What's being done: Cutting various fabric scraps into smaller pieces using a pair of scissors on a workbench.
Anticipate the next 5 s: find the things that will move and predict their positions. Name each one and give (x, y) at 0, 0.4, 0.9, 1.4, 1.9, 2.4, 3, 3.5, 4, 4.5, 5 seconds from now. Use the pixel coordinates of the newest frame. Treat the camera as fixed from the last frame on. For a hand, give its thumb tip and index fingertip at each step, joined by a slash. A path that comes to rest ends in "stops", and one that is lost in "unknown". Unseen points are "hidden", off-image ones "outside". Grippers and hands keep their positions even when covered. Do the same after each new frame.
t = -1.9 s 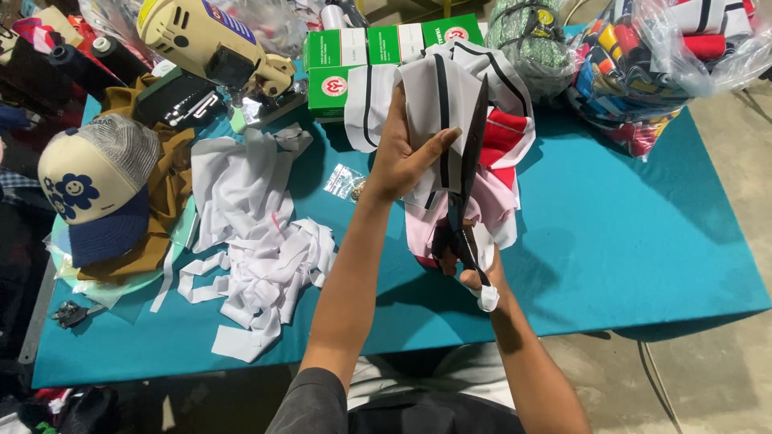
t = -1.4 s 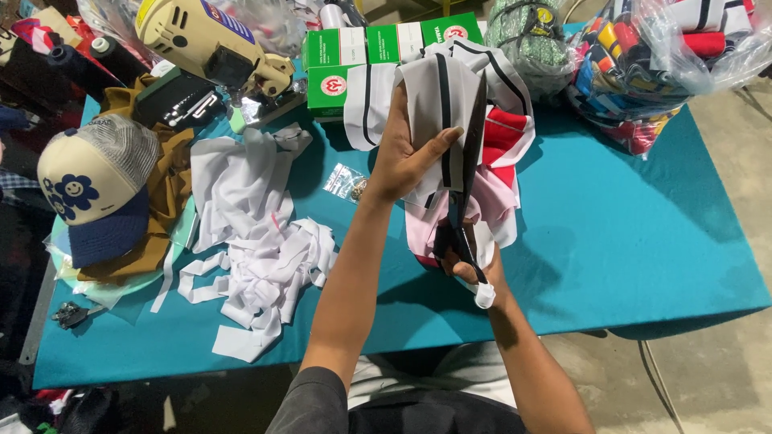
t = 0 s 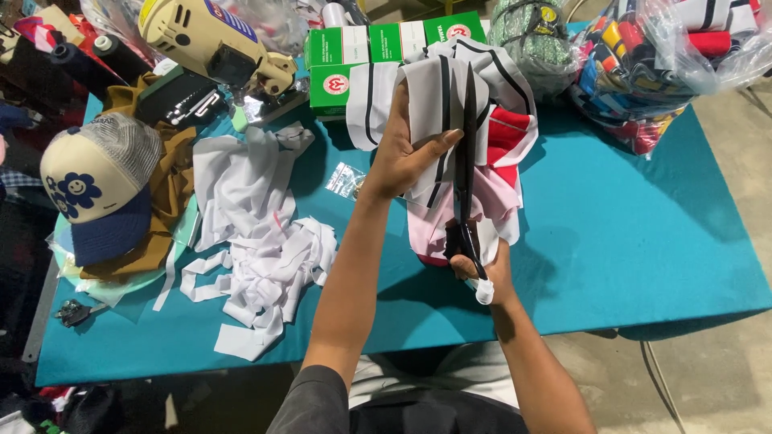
large black scissors: (464, 193) (464, 193) (457, 218) (476, 250) (460, 260) (459, 261) (459, 259) (472, 268) (483, 292) (447, 279) (436, 255)
white fabric with black stripes: (440, 108) (439, 109) (432, 105) (435, 113) (429, 122) (430, 123) (425, 125) (420, 132) (428, 116) (426, 120) (423, 123)
left hand: (456, 135)/(430, 73) (455, 138)/(430, 76) (437, 122)/(403, 64) (396, 108)/(397, 118) (373, 164)/(374, 178) (382, 164)/(382, 179) (396, 172)/(383, 174) (370, 108)/(381, 105) (397, 129)/(408, 121) (414, 154)/(413, 137) (408, 164)/(412, 155)
right hand: (450, 256)/(450, 245) (448, 257)/(457, 250) (474, 286)/(450, 265) (516, 286)/(455, 272) (495, 279)/(450, 289) (494, 279)/(452, 290) (494, 279)/(451, 289) (523, 309)/(469, 299) (525, 385)/(466, 319) (471, 367)/(438, 313) (445, 340)/(435, 315)

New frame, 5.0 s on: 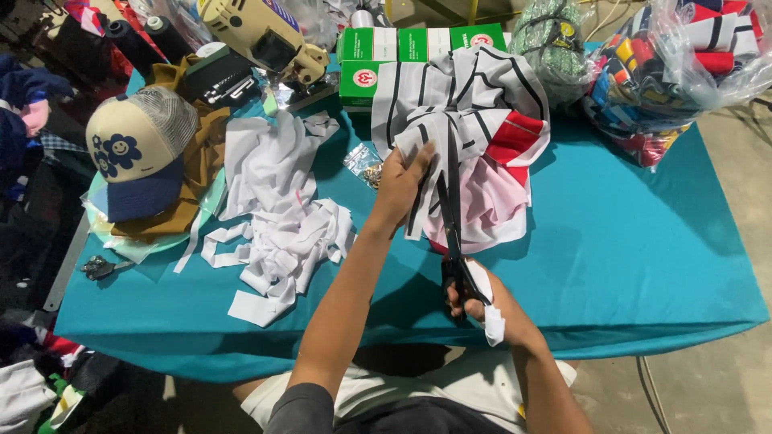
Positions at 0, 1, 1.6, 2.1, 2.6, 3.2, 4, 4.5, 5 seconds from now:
large black scissors: (454, 231) (459, 211) (460, 211) (458, 210) (456, 209) (463, 212) (460, 219) (458, 220) (465, 226)
left hand: (434, 147)/(438, 141) (428, 120)/(445, 122) (436, 118)/(451, 135) (428, 121)/(448, 127) (429, 120)/(449, 120) (440, 130)/(456, 125) (430, 136)/(448, 118) (428, 142)/(448, 133) (433, 157)/(451, 144)
right hand: (457, 307)/(447, 290) (455, 282)/(453, 269) (444, 268)/(447, 254) (443, 266)/(447, 261) (440, 268)/(450, 272) (448, 278)/(448, 265) (440, 278)/(444, 275) (434, 279)/(448, 287) (450, 290)/(452, 293)

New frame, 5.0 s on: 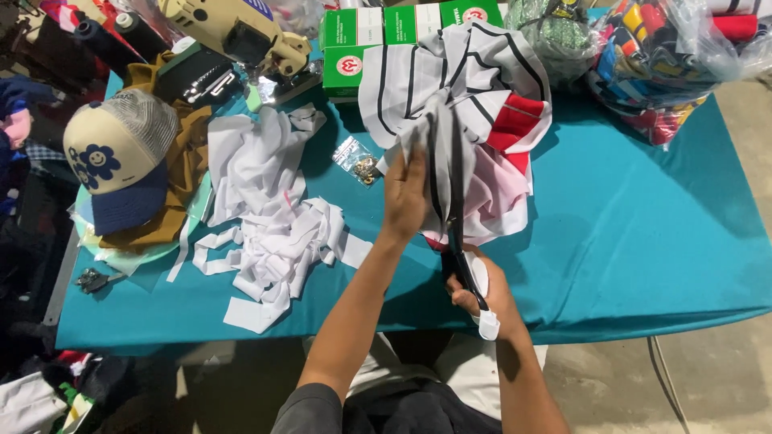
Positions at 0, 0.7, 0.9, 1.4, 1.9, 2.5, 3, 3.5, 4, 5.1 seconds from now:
large black scissors: (456, 227) (472, 250) (491, 254) (489, 262) (473, 288) (453, 261) (446, 241) (443, 235) (447, 235) (450, 233)
white fabric with black stripes: (449, 96) (446, 73) (454, 88) (448, 95) (442, 105) (440, 113) (438, 109) (438, 101) (434, 109) (440, 100)
left hand: (418, 154)/(437, 139) outside (409, 79)/(420, 70) (425, 102)/(433, 94) (423, 119)/(410, 157) (430, 155)/(439, 153) (416, 158)/(422, 151) (410, 131)/(406, 113) (402, 123)/(423, 115) (416, 131)/(418, 101)
right hand: (442, 299)/(446, 298) (490, 316)/(455, 277) (500, 328)/(469, 282) (496, 340)/(468, 291) (473, 367)/(459, 318) (456, 341)/(437, 292) (438, 312)/(441, 305) (432, 310)/(441, 298) (440, 311)/(434, 263) (433, 305)/(441, 294)

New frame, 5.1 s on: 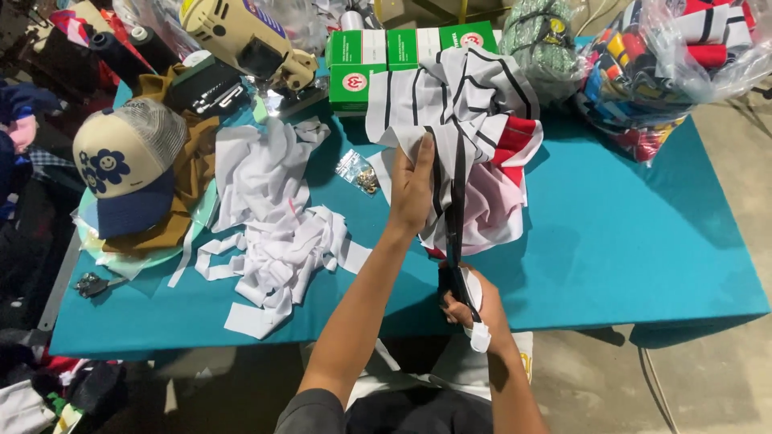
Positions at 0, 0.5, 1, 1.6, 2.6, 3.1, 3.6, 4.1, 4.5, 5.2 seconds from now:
large black scissors: (455, 237) (455, 239) (454, 241) (476, 266) (503, 266) (469, 277) (466, 262) (457, 248) (462, 240) (462, 241)
white fabric with black stripes: (449, 113) (447, 117) (446, 119) (448, 116) (466, 121) (462, 128) stops
left hand: (425, 141)/(428, 114) (435, 162)/(420, 131) (432, 163)/(423, 132) (404, 84)/(414, 77) (446, 107)/(444, 98) (438, 130)/(454, 124) (456, 174)/(458, 171) (427, 150)/(418, 185) (461, 160)/(461, 180) (433, 153)/(416, 147)
right hand: (439, 306)/(445, 297) (440, 301)/(449, 297) (432, 296)/(443, 298) (467, 327)/(470, 313) (494, 345)/(487, 297) (475, 353)/(456, 305) (473, 330)/(451, 289) (455, 310)/(454, 294) (450, 306)/(451, 290) (451, 308)/(452, 284)

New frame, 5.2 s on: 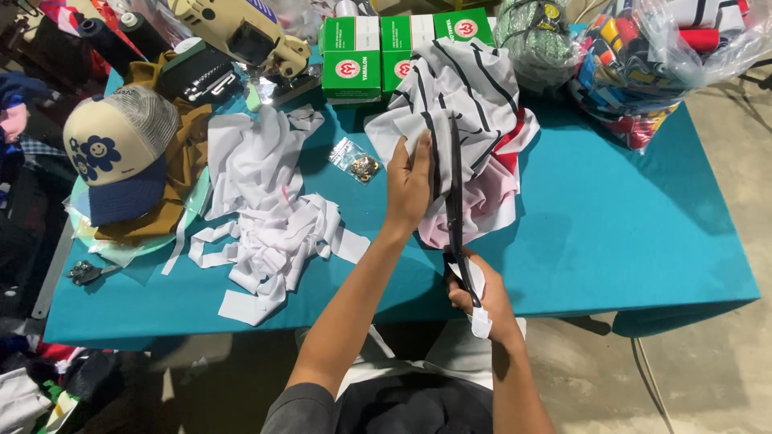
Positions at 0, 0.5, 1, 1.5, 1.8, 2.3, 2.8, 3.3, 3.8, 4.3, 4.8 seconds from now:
large black scissors: (455, 225) (451, 226) (448, 229) (449, 227) (449, 225) (451, 229) (452, 230) (484, 272) (511, 267) (461, 275) (450, 270)
white fabric with black stripes: (449, 111) (446, 111) (446, 111) (446, 111) (444, 111) (444, 113) (445, 114) (445, 123) (429, 124) (440, 127) (437, 119)
left hand: (425, 136)/(409, 133) (421, 143)/(444, 141) (418, 143)/(441, 149) (413, 138)/(439, 150) (416, 140)/(440, 153) (424, 162)/(448, 181) (428, 168)/(452, 185) (389, 122)/(387, 123) (409, 143)/(415, 130) (409, 113)/(375, 141) (422, 132)/(416, 130)
right hand: (443, 291)/(444, 269) (439, 293)/(441, 276) (434, 291)/(436, 273) (430, 286)/(438, 283) (431, 283)/(442, 285) (435, 294)/(440, 286) (432, 287)/(439, 281) (482, 344)/(481, 310) (498, 330)/(493, 285) (476, 352)/(445, 292) (463, 336)/(437, 288)

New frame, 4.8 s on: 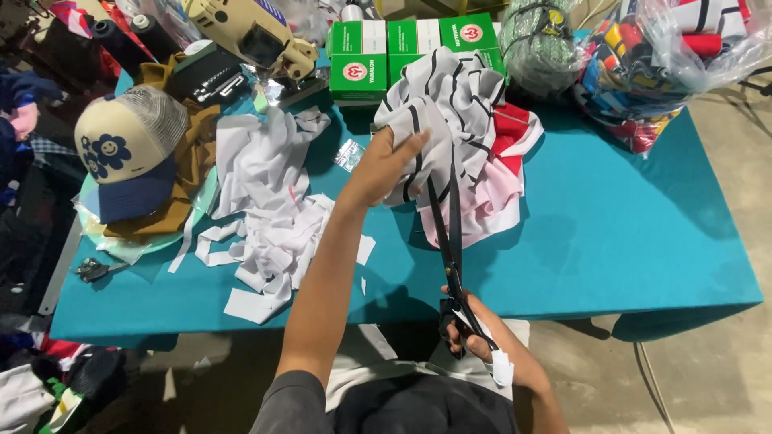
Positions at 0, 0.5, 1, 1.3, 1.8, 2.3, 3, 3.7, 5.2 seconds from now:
large black scissors: (454, 270) (452, 230) (458, 228) (458, 226) (459, 227) (456, 228) (461, 227) (455, 259) (474, 287)
white fabric with black stripes: (442, 121) (438, 119) (439, 116) (440, 116) (439, 116) (439, 117) (441, 121) (440, 134) (427, 136)
left hand: (427, 133)/(420, 132) (447, 171)/(435, 151) (430, 127)/(417, 161) (425, 126)/(434, 155) (425, 115)/(439, 146) (426, 123)/(440, 150) (437, 144)/(446, 170) (393, 124)/(399, 125) (447, 178)/(452, 158)
right hand: (466, 334)/(440, 288) (457, 295)/(438, 259) (457, 295)/(443, 257) (454, 298)/(446, 263) (445, 291)/(446, 262) (438, 295)/(443, 260) (443, 287)/(453, 250) (471, 313)/(447, 287) (494, 360)/(460, 309)

